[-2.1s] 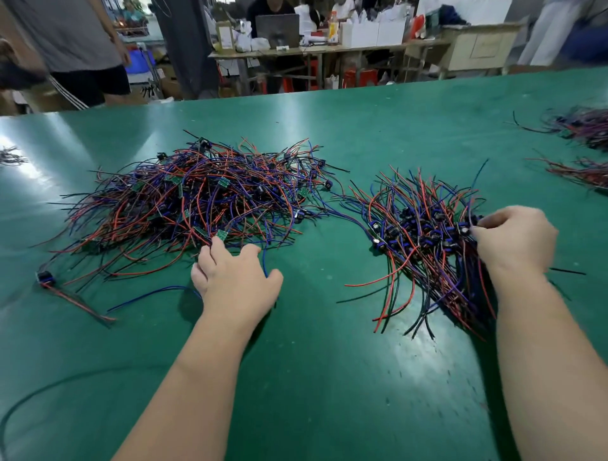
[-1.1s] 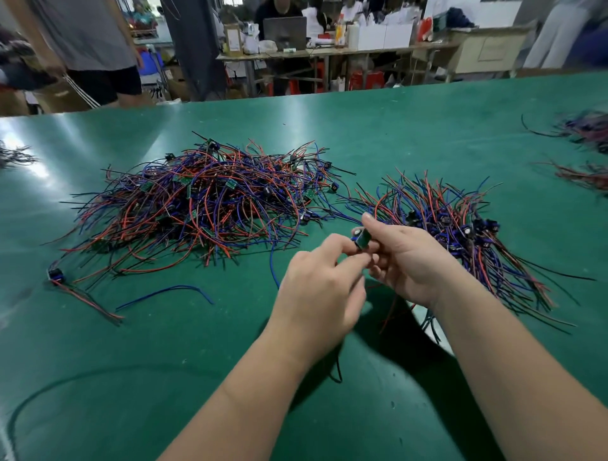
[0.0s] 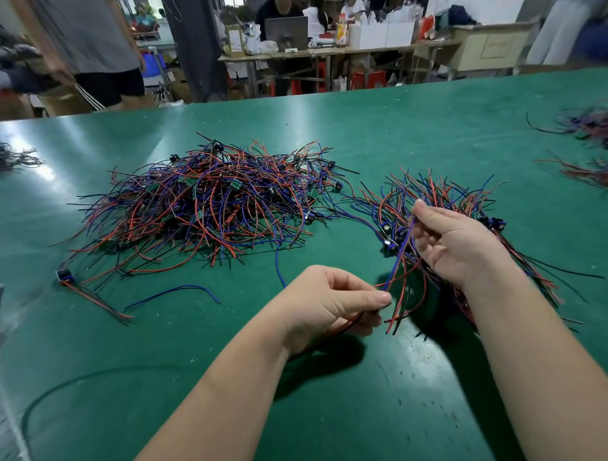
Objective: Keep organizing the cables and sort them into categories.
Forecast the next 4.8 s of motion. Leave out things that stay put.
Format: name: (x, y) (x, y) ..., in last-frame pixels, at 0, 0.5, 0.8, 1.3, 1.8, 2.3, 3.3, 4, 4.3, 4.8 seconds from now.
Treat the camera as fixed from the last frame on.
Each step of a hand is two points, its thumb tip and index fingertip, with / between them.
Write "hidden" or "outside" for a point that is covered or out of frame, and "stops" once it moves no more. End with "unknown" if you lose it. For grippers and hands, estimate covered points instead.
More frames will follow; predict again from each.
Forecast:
small circuit module with red, blue and black wires: (378, 297) (380, 299) (344, 241) (376, 230) (352, 245) (368, 272) (344, 241) (484, 203) (473, 233) hidden
left hand: (389, 303)/(382, 302) (393, 292)/(394, 286) (345, 235)/(331, 238) (373, 256)/(373, 239) (366, 249)/(354, 244) (372, 280)/(370, 269) (341, 239)/(347, 243) (248, 223)/(258, 215) (271, 259)/(270, 246) (271, 219)/(276, 210)
right hand: (408, 204)/(412, 211) (436, 194)/(415, 214) (359, 268)/(344, 248) (370, 221)/(363, 223) (346, 235)/(346, 236) (386, 211)/(388, 216) (341, 249)/(345, 240) (490, 200)/(483, 194) (474, 249)/(469, 246) (386, 235)/(379, 224)

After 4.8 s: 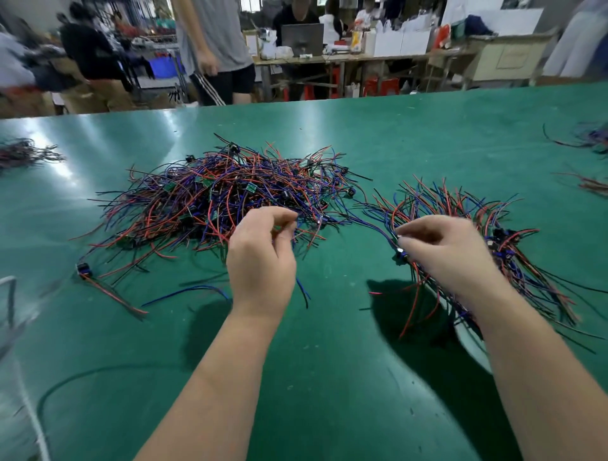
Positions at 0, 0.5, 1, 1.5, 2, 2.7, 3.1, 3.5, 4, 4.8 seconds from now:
small circuit module with red, blue and black wires: (294, 225) (397, 230) (391, 225) (354, 229) (323, 243) (365, 266) (388, 319) (383, 267) (381, 251) (387, 313)
left hand: (287, 223)/(293, 214) (395, 259)/(398, 247) (358, 238)/(367, 262) (344, 223)/(355, 232) (328, 217)/(335, 221) (376, 270)/(370, 260) (395, 321)/(400, 318) (389, 272)/(380, 258) (388, 269)/(375, 255) (399, 320)/(385, 317)
right hand: (400, 243)/(393, 232) (380, 244)/(369, 210) (380, 236)/(374, 215) (352, 260)/(343, 245) (386, 223)/(374, 238) (369, 245)/(370, 246) (414, 224)/(420, 232) (408, 221)/(393, 237) (388, 226)/(375, 223) (431, 219)/(425, 223)

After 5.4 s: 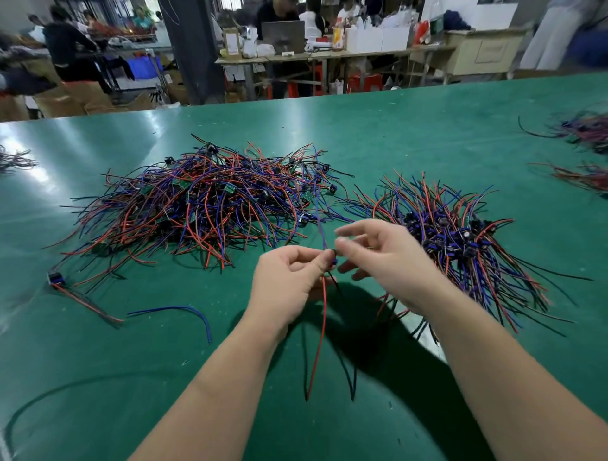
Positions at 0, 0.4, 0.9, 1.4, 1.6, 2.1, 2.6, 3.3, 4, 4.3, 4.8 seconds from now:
small circuit module with red, blue and black wires: (331, 260) (348, 249) (482, 239) hidden hidden hidden hidden hidden hidden hidden hidden
loose blue wire: hidden hidden hidden (290, 273) (287, 269) (323, 257) (345, 147) hidden hidden hidden hidden
small circuit module with red, blue and black wires: hidden hidden hidden hidden hidden hidden hidden (225, 247) (341, 221) (337, 204) (313, 217)
left hand: (335, 252)/(330, 259) (335, 261)/(351, 251) (298, 274)/(293, 253) (291, 263)/(284, 252) (274, 263)/(275, 273) (314, 251)/(316, 253) (273, 242)/(265, 228) (223, 240)/(233, 256) (379, 288)/(352, 314) (298, 223)/(307, 259) (298, 214)/(303, 210)
right hand: (337, 241)/(334, 238) (338, 249)/(325, 239) (483, 231)/(491, 228) (458, 217)/(449, 217) (416, 222)/(407, 224) (334, 251)/(336, 238) (368, 137)/(364, 138) (342, 254)/(331, 243) (343, 231)/(335, 219) (357, 216)/(353, 202) (323, 238)/(324, 235)

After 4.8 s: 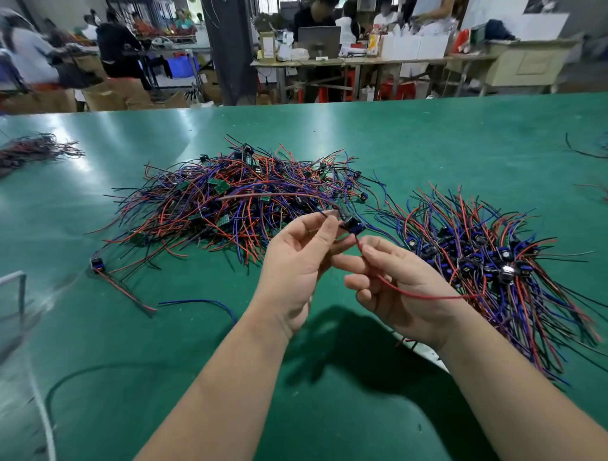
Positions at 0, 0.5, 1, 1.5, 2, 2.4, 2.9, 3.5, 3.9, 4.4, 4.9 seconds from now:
small circuit module with red, blue and black wires: (351, 226) (361, 258) (391, 242) (374, 265) (390, 313) (379, 254) (384, 251) (385, 298) (393, 329) (357, 269) (376, 245)
left hand: (337, 222)/(341, 218) (351, 243)/(349, 246) (361, 277)/(375, 271) (380, 276)/(377, 279) (405, 324)/(402, 311) (381, 248)/(367, 242) (396, 274)/(374, 252) (395, 299)/(392, 296) (408, 333)/(401, 331) (361, 254)/(363, 263) (350, 239)/(371, 252)
right hand: (360, 249)/(361, 246) (346, 266)/(349, 240) (391, 228)/(391, 228) (371, 247)/(368, 251) (445, 222)/(445, 235) (396, 245)/(391, 238) (385, 234)/(381, 233) (411, 226)/(412, 238) (441, 229)/(447, 239) (382, 238)/(385, 230) (375, 250)/(376, 241)

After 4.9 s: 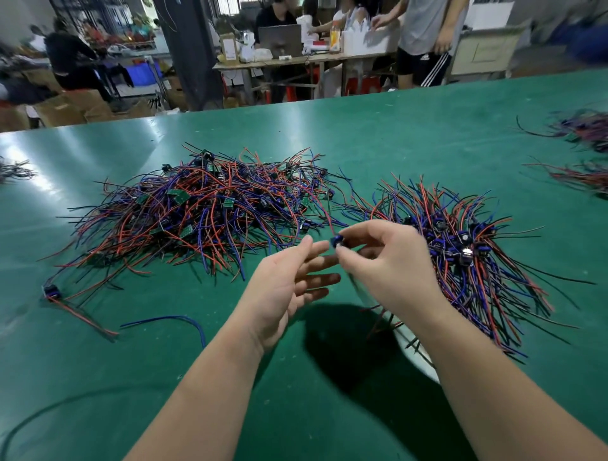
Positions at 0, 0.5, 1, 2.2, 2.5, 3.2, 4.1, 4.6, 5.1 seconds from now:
small circuit module with red, blue and black wires: (337, 241) (428, 235) hidden hidden hidden hidden hidden hidden hidden
small circuit module with red, blue and black wires: hidden hidden (246, 240) (287, 230) (286, 235) (339, 277) (345, 311) (304, 243) (350, 273)
left hand: (312, 238)/(334, 249) (268, 272)/(245, 259) (243, 242)/(253, 241) (269, 219)/(292, 224) (288, 226)/(293, 231) (358, 282)/(350, 278) (361, 320)/(365, 300) (326, 247)/(303, 243) (348, 264)/(342, 256)
right hand: (337, 247)/(336, 237) (430, 232)/(424, 232) (386, 232)/(378, 236) (323, 282)/(313, 268) (320, 286)/(312, 285) (335, 256)/(333, 261) (391, 208)/(396, 214) (334, 264)/(325, 249) (342, 245)/(333, 241)

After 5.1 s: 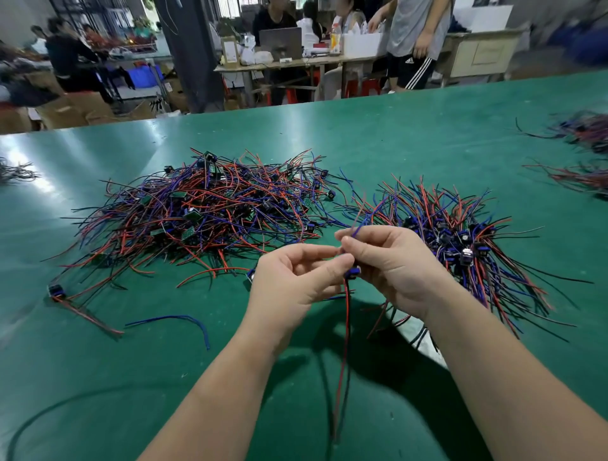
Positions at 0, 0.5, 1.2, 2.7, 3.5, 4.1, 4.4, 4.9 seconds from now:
small circuit module with red, blue and black wires: (351, 272) (340, 272) (370, 313) hidden hidden hidden hidden hidden
small circuit module with red, blue and black wires: (252, 276) (252, 276) (252, 276) (253, 273) (322, 259) (355, 238) (346, 238) (343, 265)
left hand: (350, 262)/(344, 255) (351, 272)/(346, 271) (385, 321)/(370, 324) (260, 266)/(247, 260) (331, 263)/(325, 211) (329, 225)/(362, 266) (344, 250)/(333, 233) (348, 258)/(345, 270)
right hand: (344, 244)/(335, 241) (335, 253)/(336, 247) (393, 221)/(388, 221) (420, 219)/(428, 217) (340, 231)/(325, 229) (365, 217)/(354, 217) (351, 222)/(351, 228) (357, 229)/(362, 227)

